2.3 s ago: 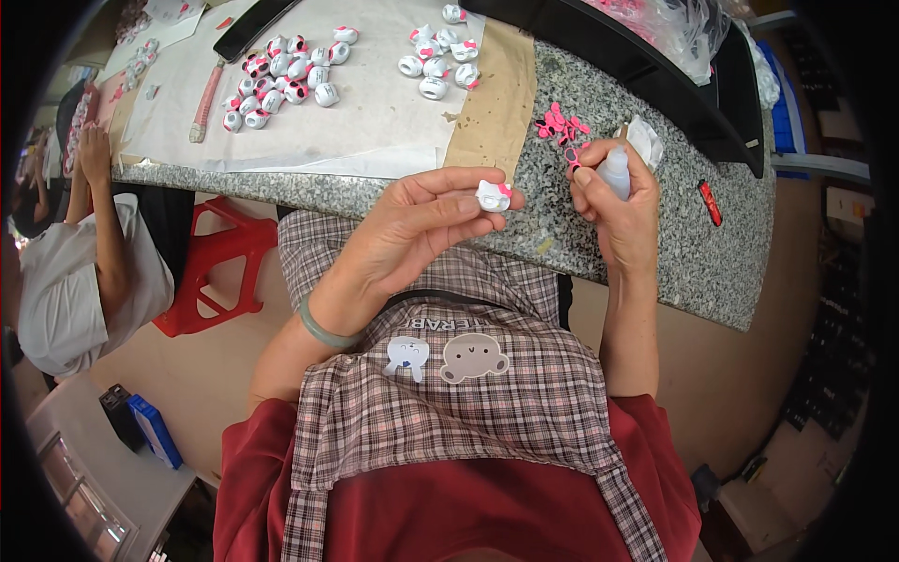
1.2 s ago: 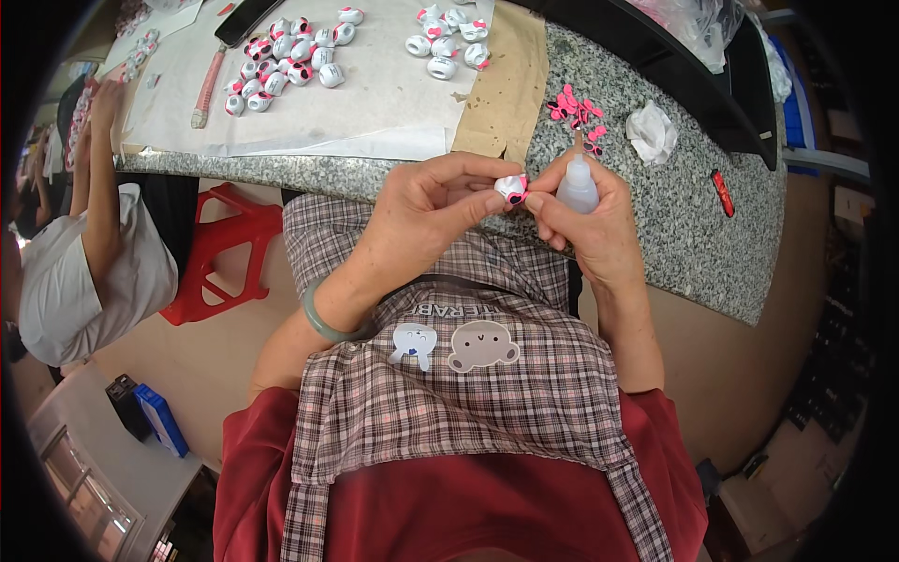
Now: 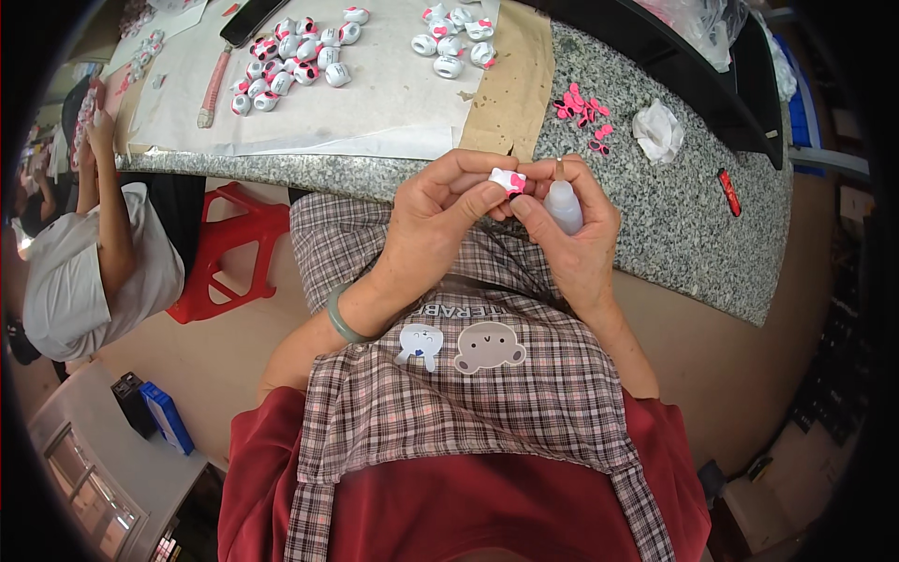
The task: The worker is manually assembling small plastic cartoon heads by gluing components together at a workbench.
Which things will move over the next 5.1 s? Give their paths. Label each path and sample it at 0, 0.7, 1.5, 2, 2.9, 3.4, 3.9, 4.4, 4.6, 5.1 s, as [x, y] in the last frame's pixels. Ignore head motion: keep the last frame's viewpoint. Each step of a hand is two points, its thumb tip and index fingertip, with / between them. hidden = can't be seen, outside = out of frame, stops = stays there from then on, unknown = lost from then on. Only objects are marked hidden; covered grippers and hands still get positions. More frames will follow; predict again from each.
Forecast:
white cartoon cat head with pink bow: [507, 181] [517, 187] [400, 68] [372, 48] [327, 22] stops
white cartoon cat head with pink bow: [423, 45] [423, 45] [423, 45] [423, 45] [414, 49] [464, 139] [487, 160] stops
translucent glue bottle: [562, 204] [566, 207] [584, 175] [584, 182] [586, 184] [596, 181] [620, 171] [615, 186] stops
tiny pink sunglasses: [511, 195] hidden hidden hidden hidden [326, 21] stops
left hand: [500, 184]/[510, 164] [507, 192]/[517, 180] [391, 76]/[396, 47] [329, 25]/[334, 17] [423, 62]/[422, 40] [466, 151]/[483, 112] [469, 164]/[490, 128] stops
right hand: [519, 197]/[530, 176] [521, 196]/[534, 187] [551, 161]/[550, 142] [549, 175]/[545, 159] [555, 174]/[553, 154] [587, 178]/[598, 149] [619, 170]/[637, 133] [621, 192]/[637, 143] [620, 190]/[636, 140] [617, 184]/[633, 138]

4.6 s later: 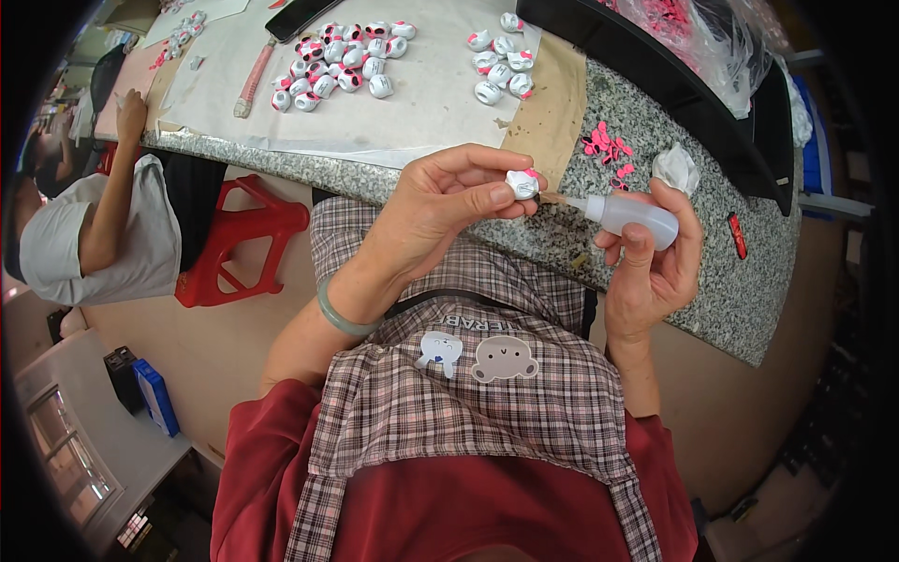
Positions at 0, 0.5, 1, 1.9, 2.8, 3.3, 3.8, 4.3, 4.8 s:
translucent glue bottle: [632, 219] [631, 216] [629, 215] [636, 216] [635, 216] [631, 215] [648, 207] [670, 204] [638, 197]
left hand: [506, 185]/[524, 160] [508, 186]/[524, 160] [501, 181]/[516, 154] [502, 184]/[526, 164] [496, 184]/[525, 165] [493, 177]/[523, 155] [496, 180]/[528, 162] [486, 181]/[513, 161] [488, 183]/[515, 163]
right hand: [639, 224]/[657, 180] [636, 218]/[654, 177] [631, 216]/[650, 178] [637, 216]/[657, 180] [639, 216]/[658, 180] [632, 215]/[651, 179] [652, 207]/[666, 176] [648, 195]/[661, 183] [626, 191]/[633, 181]

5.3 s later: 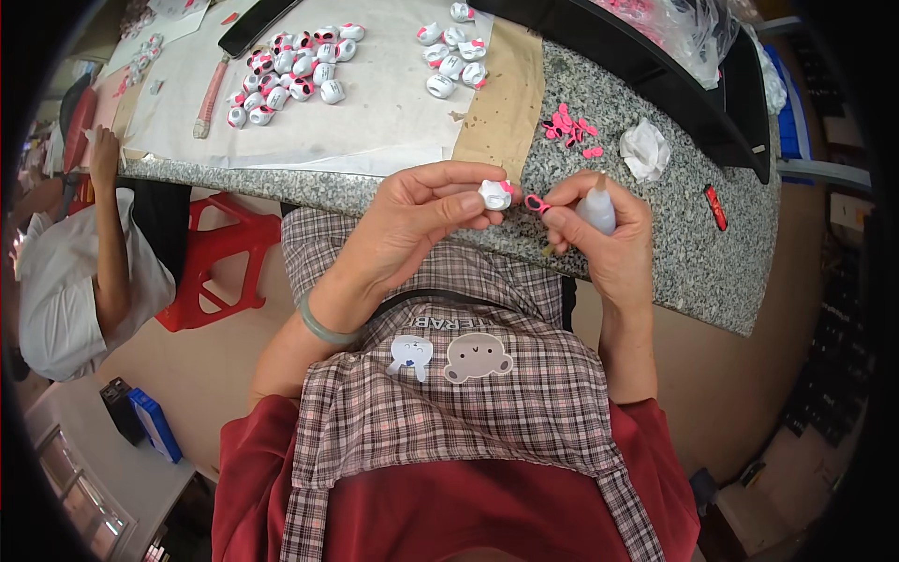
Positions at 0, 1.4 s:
translucent glue bottle: [596, 208] [550, 218]
tiny pink sunglasses: [538, 205] [504, 215]
left hand: [480, 195]/[497, 169] [493, 217]/[503, 193]
right hand: [551, 208]/[554, 198] [511, 214]/[529, 196]

